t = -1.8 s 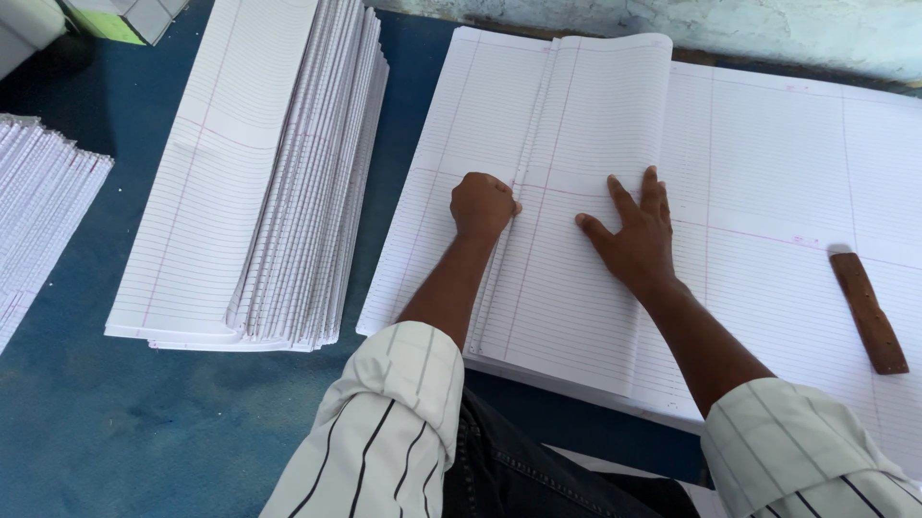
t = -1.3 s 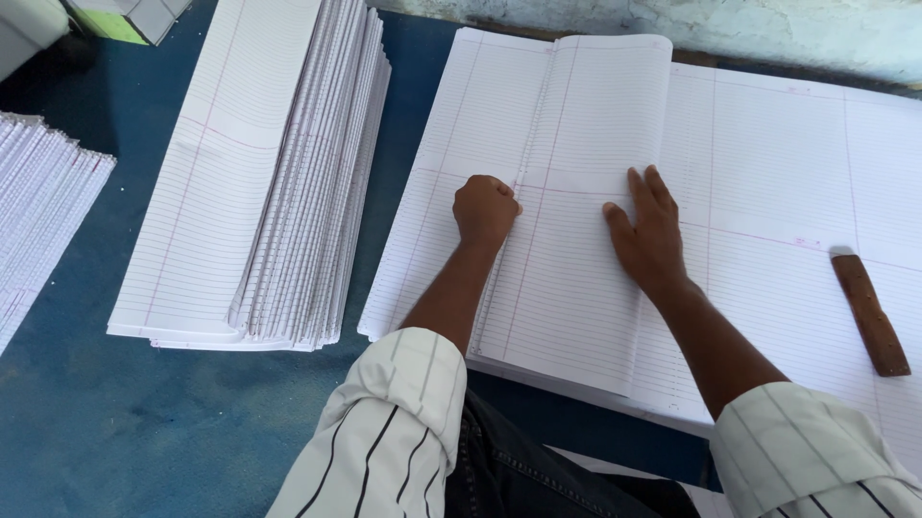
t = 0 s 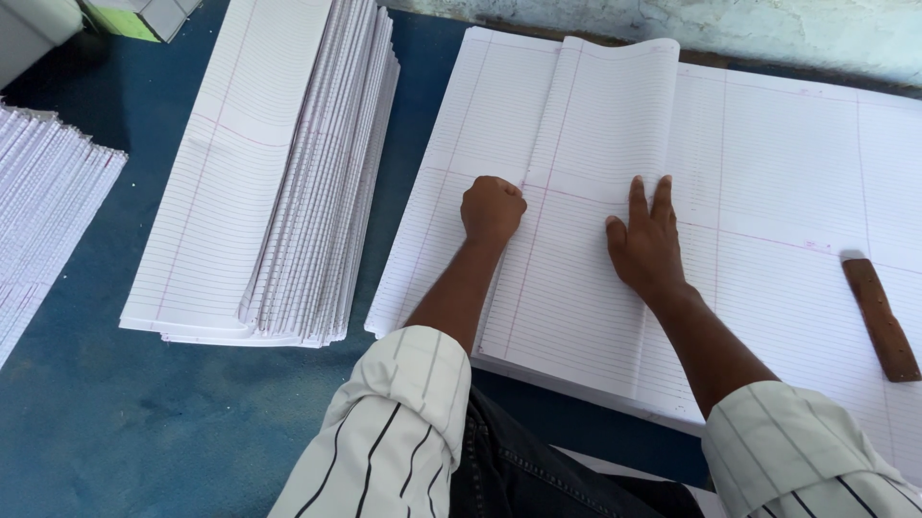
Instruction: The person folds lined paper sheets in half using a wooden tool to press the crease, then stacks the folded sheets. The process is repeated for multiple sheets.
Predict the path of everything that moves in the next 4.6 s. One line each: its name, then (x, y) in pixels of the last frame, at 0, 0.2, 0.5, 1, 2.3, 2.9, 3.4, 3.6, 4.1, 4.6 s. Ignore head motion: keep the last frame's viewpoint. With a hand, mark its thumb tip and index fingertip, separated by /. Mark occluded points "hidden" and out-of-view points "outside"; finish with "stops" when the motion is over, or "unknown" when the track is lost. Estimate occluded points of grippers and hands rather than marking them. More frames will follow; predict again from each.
flat brown wooden tool: (880, 318) (880, 318) (880, 318) (880, 318) (857, 290) (673, 234) (681, 252) (682, 238) (679, 169) (686, 107)
left hand: (517, 202)/(518, 202) (516, 201)/(516, 202) (521, 201)/(517, 205) (514, 198)/(509, 199) (552, 247)/(541, 203) (552, 249)/(538, 192) (555, 251)/(570, 163) stops
right hand: (612, 219)/(642, 181) (612, 220)/(643, 181) (611, 220)/(644, 181) (606, 222)/(639, 184) (825, 295)/(849, 290) (663, 241)/(641, 212) (659, 268)/(649, 236) (662, 255)/(653, 224) (661, 188)/(655, 161) (670, 127)/(669, 100)

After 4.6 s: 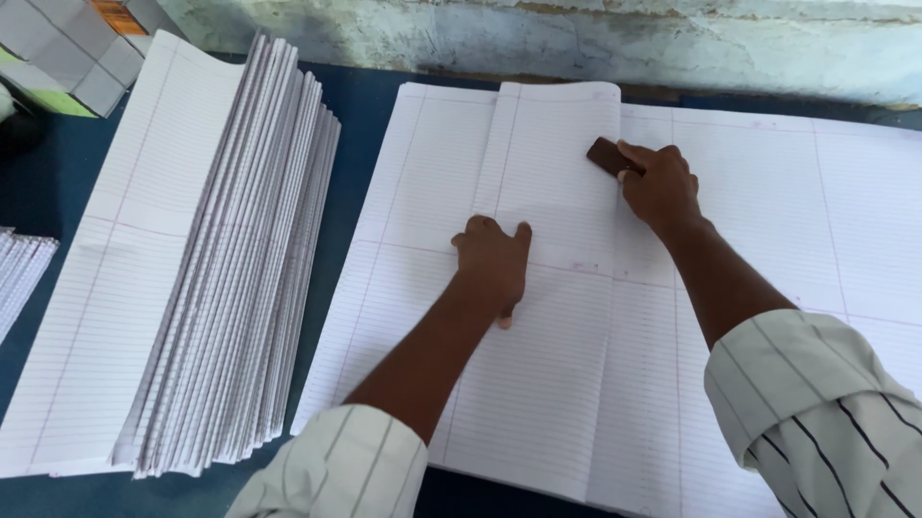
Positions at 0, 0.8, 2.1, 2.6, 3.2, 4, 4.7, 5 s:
flat brown wooden tool: (628, 170) (640, 106) (622, 265) (620, 367) (633, 511) outside outside outside
left hand: (503, 328)/(518, 224) (499, 329)/(518, 224) (498, 323)/(478, 274) (500, 319)/(478, 295) (499, 313)/(479, 295) (501, 313)/(479, 300) (500, 314)/(474, 296) (497, 316)/(470, 295)
right hand: (623, 176)/(621, 147) (631, 124)/(640, 94) (604, 254)/(595, 221) (601, 336)/(589, 299) (615, 440)/(585, 405) (654, 453)/(621, 416) outside outside

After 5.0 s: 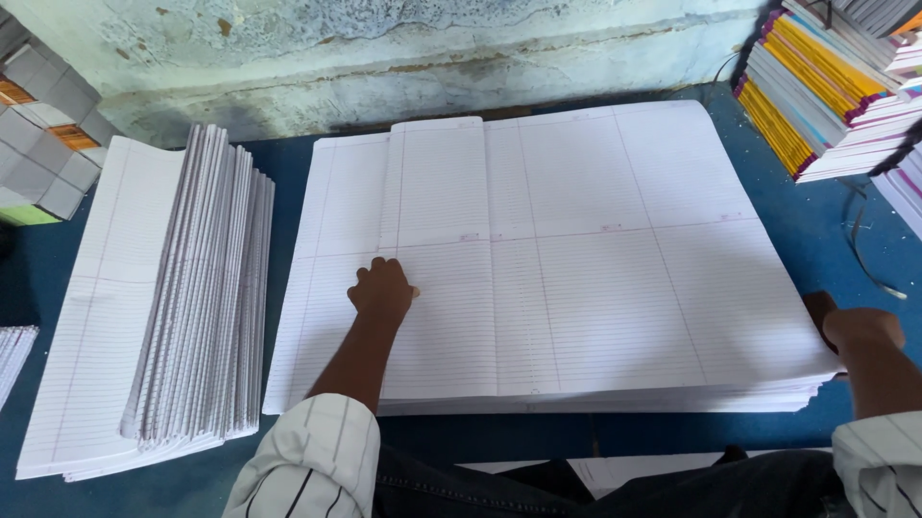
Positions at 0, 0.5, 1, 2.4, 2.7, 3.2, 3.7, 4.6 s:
folded lined paper sheets: (438, 242) (437, 242) (447, 243) (489, 201) (462, 233) (456, 250) (372, 227) (72, 278)
flat brown wooden tool: (831, 328) (812, 327) (812, 327) (812, 327) (812, 327) (812, 327) hidden hidden
left hand: (417, 294)/(394, 284) (417, 292)/(393, 281) (447, 291)/(436, 277) (456, 181)/(452, 154) (421, 240)/(415, 222) (429, 287)/(406, 272) (337, 244)/(319, 222) (51, 304)/(0, 281)
right hand: (838, 312)/(856, 334) (827, 289)/(845, 280) (681, 255)/(693, 233) (531, 238)/(529, 259) (505, 265)/(517, 275) (484, 296)/(502, 286) (389, 262)/(413, 240) (86, 329)/(124, 281)

